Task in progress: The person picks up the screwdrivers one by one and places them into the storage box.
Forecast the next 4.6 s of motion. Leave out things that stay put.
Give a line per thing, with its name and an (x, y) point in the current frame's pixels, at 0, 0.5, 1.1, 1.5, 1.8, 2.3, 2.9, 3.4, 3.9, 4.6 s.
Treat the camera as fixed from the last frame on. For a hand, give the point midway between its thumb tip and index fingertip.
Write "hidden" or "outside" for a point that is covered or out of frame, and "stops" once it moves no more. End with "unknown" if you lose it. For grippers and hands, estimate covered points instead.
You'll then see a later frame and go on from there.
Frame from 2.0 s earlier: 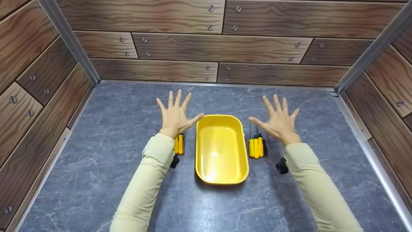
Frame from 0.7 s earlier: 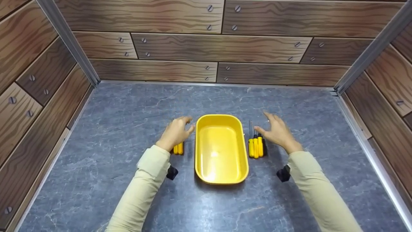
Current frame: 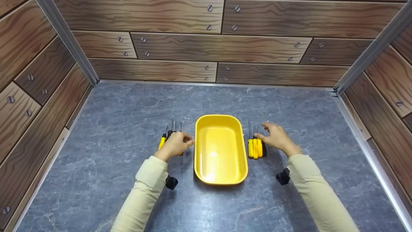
left hand: (201, 144) (202, 156) (203, 158) stops
right hand: (262, 132) (263, 137) (267, 143) (267, 147) (268, 149) (269, 151) (269, 151) (269, 150) (270, 149) (272, 147)

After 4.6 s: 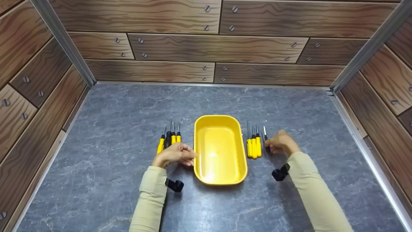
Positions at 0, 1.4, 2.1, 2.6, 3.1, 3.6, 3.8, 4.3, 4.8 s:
small black screwdriver: (267, 141) (255, 134) (246, 133) (238, 132) (228, 134) (222, 136) (220, 136) (216, 138) (210, 139)
right hand: (271, 146) (258, 141) (250, 139) (243, 139) (233, 141) (227, 143) (226, 143) (222, 144) (217, 145)

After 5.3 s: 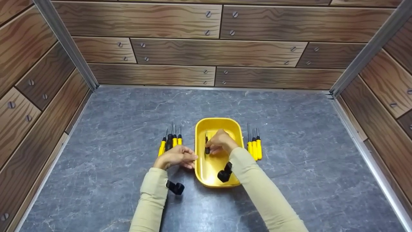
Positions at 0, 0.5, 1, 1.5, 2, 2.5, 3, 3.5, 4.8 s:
right hand: (213, 148) (211, 150) (210, 151) (210, 150) (210, 147) (211, 144) (218, 141) (226, 139) (245, 138)

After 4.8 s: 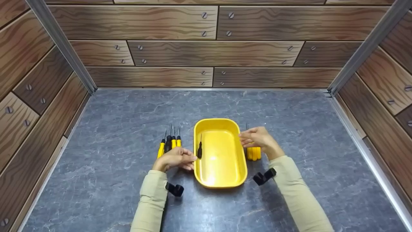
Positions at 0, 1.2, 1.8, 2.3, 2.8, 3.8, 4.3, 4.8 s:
yellow-handled screwdriver: (259, 151) (259, 151) (259, 151) (258, 146) (258, 145) (259, 144) (259, 144) (257, 141)
right hand: (244, 138) (260, 144) (263, 148) (264, 149) (264, 150) (266, 150) (266, 150) (262, 148)

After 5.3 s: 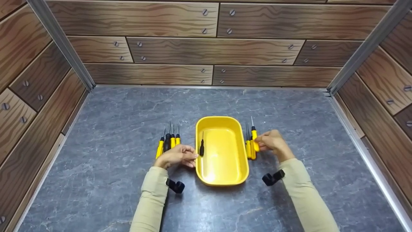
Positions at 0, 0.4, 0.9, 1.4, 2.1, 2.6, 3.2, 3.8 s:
yellow-handled screwdriver: (254, 136) (250, 134) (244, 134) (238, 133) (230, 134) (226, 134) (223, 135) (219, 137)
right hand: (259, 143) (256, 142) (249, 141) (243, 141) (236, 141) (233, 142) (229, 143) (226, 145)

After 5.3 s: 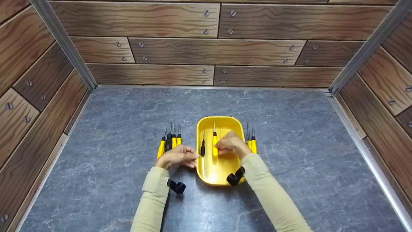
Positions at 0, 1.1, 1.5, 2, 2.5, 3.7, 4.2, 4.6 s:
yellow-handled screwdriver: (215, 140) (211, 145) (209, 145) stops
right hand: (221, 149) (217, 152) (216, 152) (216, 152) (217, 151) (219, 145) (223, 141) (225, 141)

